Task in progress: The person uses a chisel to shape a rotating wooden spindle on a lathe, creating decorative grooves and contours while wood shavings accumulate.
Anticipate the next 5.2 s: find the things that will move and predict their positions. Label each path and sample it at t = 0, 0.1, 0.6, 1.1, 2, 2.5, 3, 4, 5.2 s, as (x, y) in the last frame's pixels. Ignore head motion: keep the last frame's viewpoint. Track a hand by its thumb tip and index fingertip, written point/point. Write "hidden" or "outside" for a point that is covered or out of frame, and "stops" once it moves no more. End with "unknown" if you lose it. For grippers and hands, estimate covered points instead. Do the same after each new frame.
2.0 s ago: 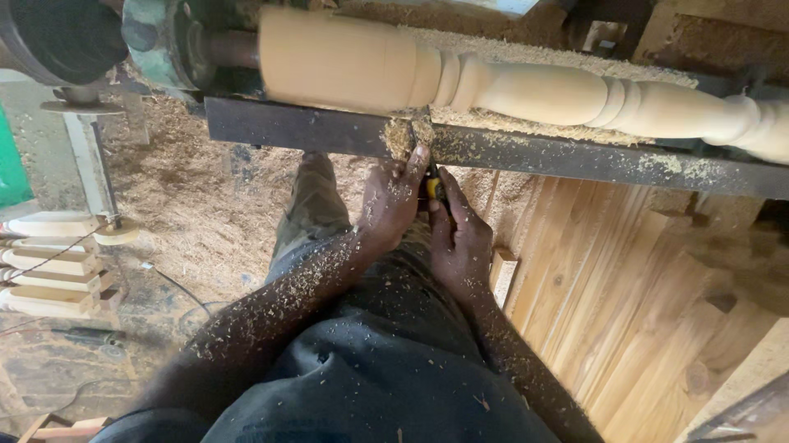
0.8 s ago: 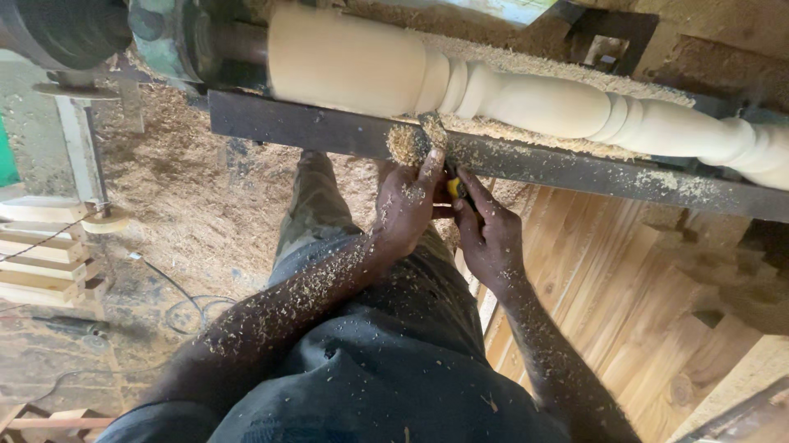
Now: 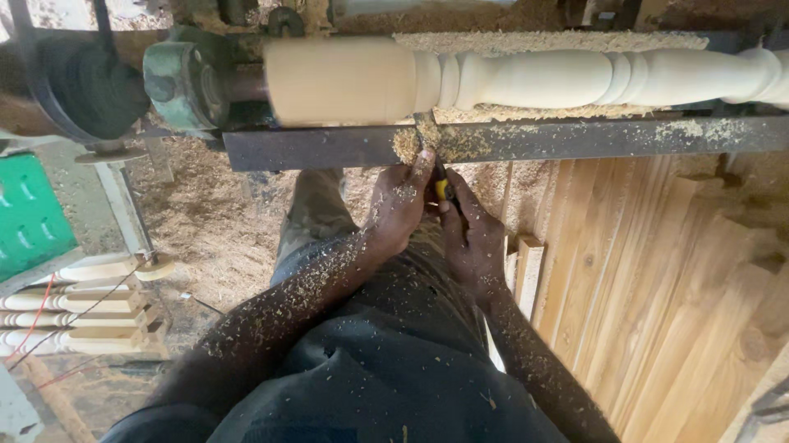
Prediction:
chisel with yellow and black handle: (441, 185) (441, 184) (452, 185) (476, 193) (504, 172) (491, 171) (479, 169) (445, 173) (468, 184)
left hand: (430, 164)/(438, 174) (429, 161)/(435, 173) (442, 156)/(444, 186) (473, 176)/(465, 177) (496, 187)/(490, 189) (482, 186)/(476, 183) (471, 193)/(467, 192) (439, 152)/(440, 167) (466, 163)/(462, 179)
right hand: (447, 201)/(450, 166) (449, 203)/(452, 169) (458, 204)/(465, 172) (466, 215)/(488, 180) (495, 199)/(520, 169) (486, 200)/(508, 169) (478, 200)/(494, 167) (446, 191)/(452, 158) (470, 213)/(481, 172)

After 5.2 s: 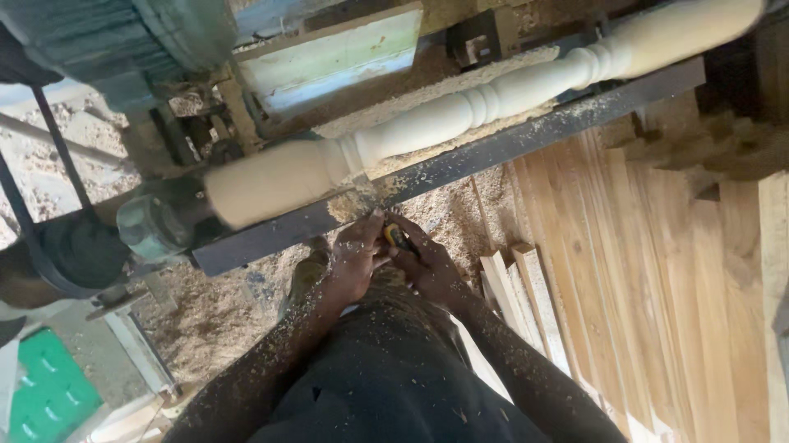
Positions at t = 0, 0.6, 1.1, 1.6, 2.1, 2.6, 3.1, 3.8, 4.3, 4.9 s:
chisel with yellow and black handle: (390, 229) (516, 203) (496, 178) (480, 177) (529, 188) (613, 131) (607, 116) stops
left hand: (380, 214)/(389, 226) (498, 182)/(501, 182) (486, 162)/(488, 176) (471, 161)/(475, 177) (511, 140)/(517, 158) (597, 111)/(583, 120) (591, 102)/(565, 130) (603, 103)/(593, 122) (607, 98)/(599, 113) (605, 99)/(598, 122)
right hand: (397, 253)/(395, 216) (521, 223)/(515, 193) (505, 194)/(504, 158) (485, 190)/(486, 158) (535, 199)/(530, 167) (627, 137)/(619, 110) (639, 110)/(622, 92) (623, 117)/(618, 96) stops

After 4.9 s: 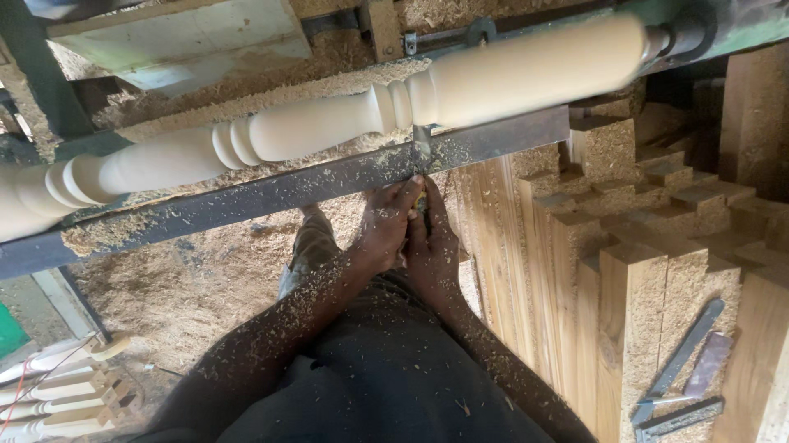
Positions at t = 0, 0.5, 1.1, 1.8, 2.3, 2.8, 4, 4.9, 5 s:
chisel with yellow and black handle: (420, 197) (419, 197) (418, 195) (417, 193) (416, 194) (418, 191) (416, 194) (405, 228) (416, 233)
left hand: (418, 179)/(420, 198) (415, 180)/(421, 194) (415, 180)/(419, 196) (412, 178)/(414, 186) (412, 181)/(414, 191) (410, 175)/(413, 188) (412, 178)/(407, 193) (407, 233)/(398, 225) (413, 238)/(405, 231)
right hand: (414, 211)/(426, 179) (412, 212)/(426, 181) (415, 211)/(425, 180) (413, 206)/(423, 178) (417, 210)/(425, 179) (421, 204)/(423, 173) (412, 207)/(422, 178) (748, 85)/(771, 88) (784, 22)/outside

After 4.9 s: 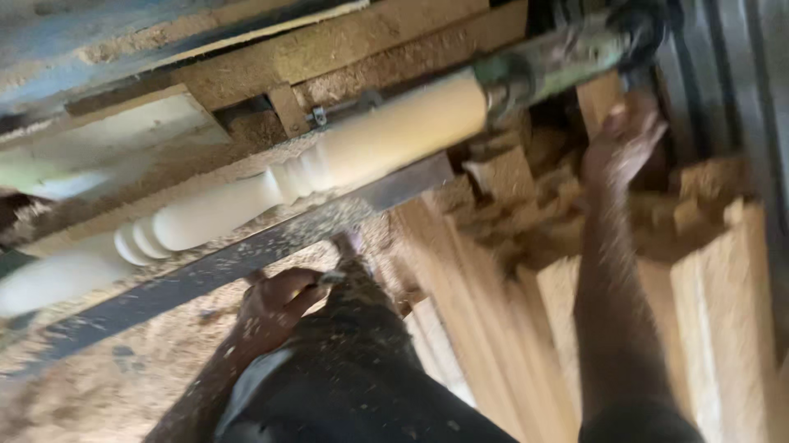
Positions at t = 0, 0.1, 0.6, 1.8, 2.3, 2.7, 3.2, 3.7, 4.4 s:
chisel with yellow and black handle: (328, 279) (340, 282) (372, 272) hidden (303, 341) (345, 292) (343, 282) (376, 258) (377, 253)
left hand: (328, 286)/(323, 277) (336, 289)/(331, 282) (380, 282)/(376, 269) (366, 298)/(358, 301) (303, 319)/(311, 311) (342, 265)/(359, 264) (339, 260)/(357, 263) (367, 241)/(374, 243) (366, 239)/(379, 242)
right hand: (616, 109)/(638, 109) (636, 54)/(664, 50) outside (538, 172)/(537, 162) (361, 281)/(348, 262) (336, 314)/(351, 276) (338, 303)/(347, 264) (373, 280)/(376, 243) (376, 278)/(374, 240)

